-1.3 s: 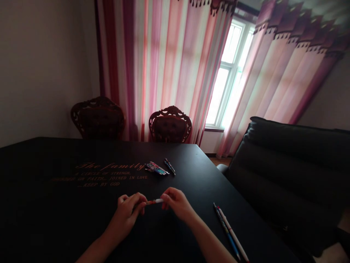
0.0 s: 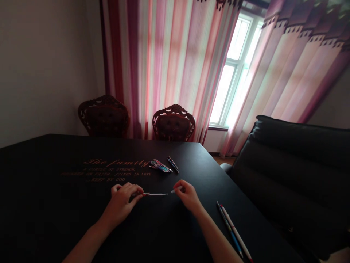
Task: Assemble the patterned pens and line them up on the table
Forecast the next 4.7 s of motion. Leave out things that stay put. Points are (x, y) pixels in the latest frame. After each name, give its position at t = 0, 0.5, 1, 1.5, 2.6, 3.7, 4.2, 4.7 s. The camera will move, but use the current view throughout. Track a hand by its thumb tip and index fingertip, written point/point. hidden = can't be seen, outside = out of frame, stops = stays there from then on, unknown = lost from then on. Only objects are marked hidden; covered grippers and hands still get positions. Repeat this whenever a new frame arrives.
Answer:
red patterned pen barrel: (143, 194) (141, 195) (137, 196) (132, 196) (130, 185) (136, 196) (139, 195) (149, 194)
white pen grip section: (176, 191) (164, 200) (172, 188) (175, 190) stops
white ink refill: (157, 194) (154, 197) (153, 201) stops
small dark pen plunger: hidden hidden (142, 198) (142, 198) (142, 198) (142, 198) (148, 197) (155, 196)
left hand: (143, 196)/(143, 194) (138, 196)/(139, 195) (134, 196)/(137, 196) (129, 198)/(129, 199) (129, 187)/(132, 185) (141, 196)/(139, 197) (148, 197)/(145, 196) (158, 198)/(157, 195)
right hand: (176, 190)/(174, 190) (163, 200)/(161, 200) (173, 186)/(171, 188) (176, 190)/(174, 191) (141, 200)/(142, 198) (178, 191)/(177, 191) (161, 197)/(162, 192) (158, 197)/(159, 196)

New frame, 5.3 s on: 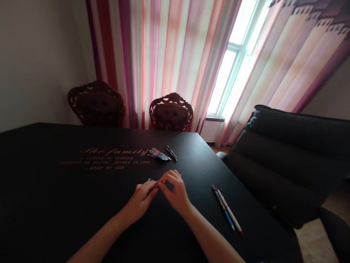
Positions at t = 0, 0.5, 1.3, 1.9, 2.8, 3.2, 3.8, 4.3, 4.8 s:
red patterned pen barrel: (154, 186) (133, 174) (146, 180) (150, 182) (138, 176) (138, 176) (138, 174) (143, 178) (148, 186)
white ink refill: (153, 187) (153, 187) (153, 187) (153, 187) (153, 187) (153, 187) (152, 183) (159, 173) (160, 179)
small white clicker piece: (149, 179) (149, 179) (157, 172) (154, 174) hidden hidden hidden hidden hidden
left hand: (160, 189)/(162, 190) (136, 168)/(138, 172) (149, 179)/(151, 181) (152, 183)/(155, 185) (140, 172)/(145, 173) (139, 171)/(144, 171) (143, 173)/(145, 172) (147, 178)/(149, 178) (152, 187)/(153, 185)
right hand: (160, 182)/(158, 185) (160, 178)/(157, 179) (159, 169)/(158, 169) (155, 174)/(155, 174) (172, 162)/(169, 163) (178, 177)/(175, 176) (163, 181)/(162, 182) (171, 172)/(170, 175) (167, 175)/(165, 176)

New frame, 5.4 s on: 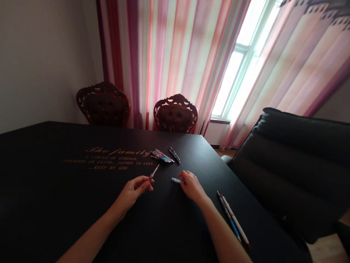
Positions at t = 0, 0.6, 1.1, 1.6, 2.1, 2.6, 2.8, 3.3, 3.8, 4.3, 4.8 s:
red patterned pen barrel: (150, 180) (150, 187) (150, 187) (150, 188) (152, 190) (149, 187) (149, 186) (149, 187) (153, 189) stops
white pen grip section: (177, 180) (181, 179) (181, 180) (182, 180) (179, 177) (177, 174) (174, 176) (173, 178) (164, 184) stops
white ink refill: (155, 171) (161, 179) (161, 183) (162, 184) (162, 186) (161, 182) (161, 181) (161, 182) hidden hidden hidden
small metal spring: hidden (173, 184) (171, 184) (169, 180) (164, 185) (166, 180) (165, 179) hidden hidden hidden hidden
left hand: (152, 181)/(154, 182) (154, 186)/(156, 187) (152, 189)/(154, 188) (152, 189)/(155, 188) (154, 190)/(156, 190) (151, 187)/(153, 186) (151, 187)/(153, 186) (151, 188)/(154, 187) (154, 190)/(156, 190) (154, 192)/(156, 195) (152, 190)/(155, 191)
right hand: (183, 183)/(179, 178) (178, 177)/(176, 178) (173, 185)/(173, 185) (173, 182)/(170, 181) (168, 184)/(165, 182) (181, 177)/(180, 177) (178, 176)/(178, 175) (175, 178)/(175, 177) (167, 184)/(167, 182) (166, 185)/(167, 187) (167, 182)/(169, 192)

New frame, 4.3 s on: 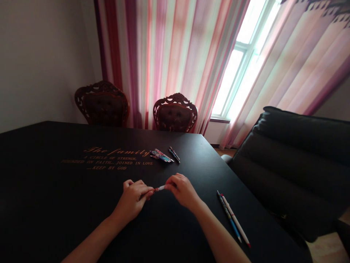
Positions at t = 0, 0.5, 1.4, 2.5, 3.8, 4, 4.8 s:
red patterned pen barrel: (153, 191) (152, 189) (152, 189) (146, 191) (228, 204) stops
white pen grip section: (162, 188) (163, 187) (163, 186) (162, 189) (239, 222) stops
left hand: (153, 193)/(155, 196) (151, 191)/(155, 191) (153, 192)/(156, 191) (119, 168)/(134, 165) (145, 190)/(149, 180) (146, 192)/(150, 182) (151, 186)/(152, 189)
right hand: (165, 186)/(166, 188) (166, 182)/(169, 192) (162, 187)/(164, 189) (158, 188)/(159, 193) (173, 174)/(173, 166) (165, 162)/(164, 158) (166, 182)/(168, 189)

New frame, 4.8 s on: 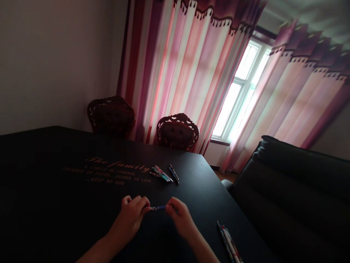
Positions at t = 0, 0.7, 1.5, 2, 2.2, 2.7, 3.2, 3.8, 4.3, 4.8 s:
dark blue patterned pen barrel: (152, 209) (152, 210) (146, 207) (140, 207) (137, 207) (130, 208) (134, 208) stops
dark ink refill: hidden hidden (165, 205) (163, 204) (157, 207) stops
blue pen grip sleeve: (162, 207) (162, 208) (177, 198) (178, 196) (176, 204) (157, 215) (161, 222) (159, 231) (157, 227) (156, 223)
left hand: (149, 207)/(149, 211) (149, 209)/(149, 212) (144, 207)/(145, 207) (147, 213)/(149, 214) (147, 213)/(147, 213) (159, 218)/(158, 214) (165, 236)/(165, 215) (163, 249)/(163, 223) (159, 242)/(160, 221) (158, 232)/(159, 219)
right hand: (165, 204)/(166, 213) (167, 207)/(166, 205) (175, 197)/(174, 199) (176, 197)/(174, 197) (175, 202)/(174, 203) (163, 213)/(160, 210) (166, 210)/(164, 217) (163, 217)/(162, 222) (162, 209)/(163, 217) (165, 204)/(165, 209)

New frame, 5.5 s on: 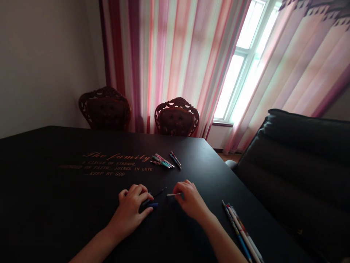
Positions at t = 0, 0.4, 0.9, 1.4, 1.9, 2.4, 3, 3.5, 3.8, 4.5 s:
dark blue patterned pen barrel: (138, 196) (141, 195) (138, 185) (138, 188) (145, 191) (141, 191) (138, 189) (145, 188) (143, 188) (140, 190)
dark ink refill: (158, 194) (158, 194) (152, 198) (156, 185) (154, 190) (159, 186) (151, 183) stops
blue pen grip sleeve: (154, 205) (153, 203) (153, 203) (153, 203) (153, 203) (153, 203) (153, 203) (153, 202) (155, 198) (156, 198)
pen tip with white tube: (173, 194) (176, 198) (174, 198) (171, 198) (171, 198) (171, 198) (178, 198) (165, 197) (163, 198) (166, 193)
left hand: (151, 208)/(152, 200) (138, 196)/(141, 193) (134, 188)/(139, 186) (134, 189)/(141, 188) (140, 194)/(147, 190) (139, 194)/(145, 191) (134, 191)/(139, 190) (148, 202)/(151, 200) (149, 200)/(151, 198) (153, 200)/(152, 201)
right hand: (179, 195)/(175, 194) (178, 199)/(175, 195) (163, 194)/(160, 192) (169, 186)/(167, 189) (167, 189)/(164, 192) (171, 186)/(169, 188) (174, 197)/(174, 193) (168, 198)/(167, 199) (165, 200)/(164, 199) (166, 193)/(164, 191)

